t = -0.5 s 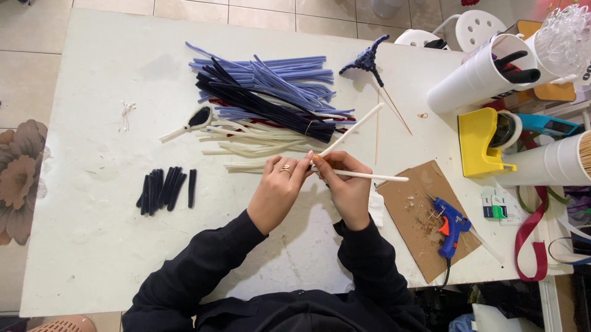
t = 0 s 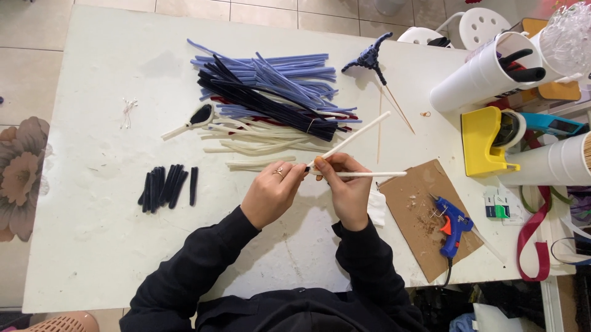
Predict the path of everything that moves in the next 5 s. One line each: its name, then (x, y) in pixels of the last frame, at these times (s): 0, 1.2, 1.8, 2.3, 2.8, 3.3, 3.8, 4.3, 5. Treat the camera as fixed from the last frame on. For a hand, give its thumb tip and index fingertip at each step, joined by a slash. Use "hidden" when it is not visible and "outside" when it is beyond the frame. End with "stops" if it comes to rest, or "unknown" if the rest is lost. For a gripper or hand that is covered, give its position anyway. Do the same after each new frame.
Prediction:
white pipe cleaner with short navy pieces attached: (315, 168) (327, 162) (317, 165) (316, 158) (321, 161) (315, 174) (320, 188) (310, 166) (321, 186)
left hand: (303, 172)/(306, 168) (298, 174)/(301, 160) (310, 178)/(310, 164) (307, 181)/(305, 163) (311, 165)/(319, 158) (309, 177)/(313, 177) (308, 187)/(318, 184) (298, 166)/(303, 162) (311, 190)/(319, 190)
right hand: (315, 160)/(319, 161) (328, 159)/(325, 154) (312, 165)/(314, 157) (311, 160)/(314, 155) (315, 157)/(319, 157) (314, 184)/(320, 167) (316, 190)/(322, 186) (308, 161)/(328, 158) (321, 193)/(320, 179)

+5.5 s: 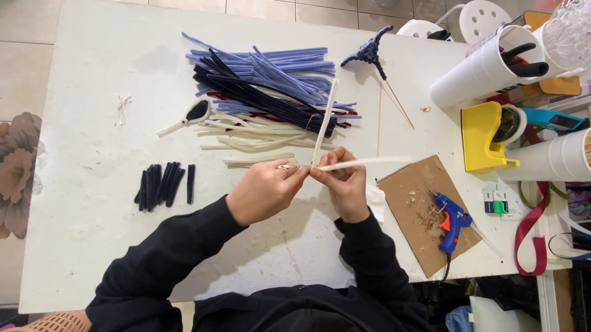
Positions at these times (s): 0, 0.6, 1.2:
right hand: (310, 171)/(328, 167) (318, 172)/(308, 145) (314, 171)/(332, 169)

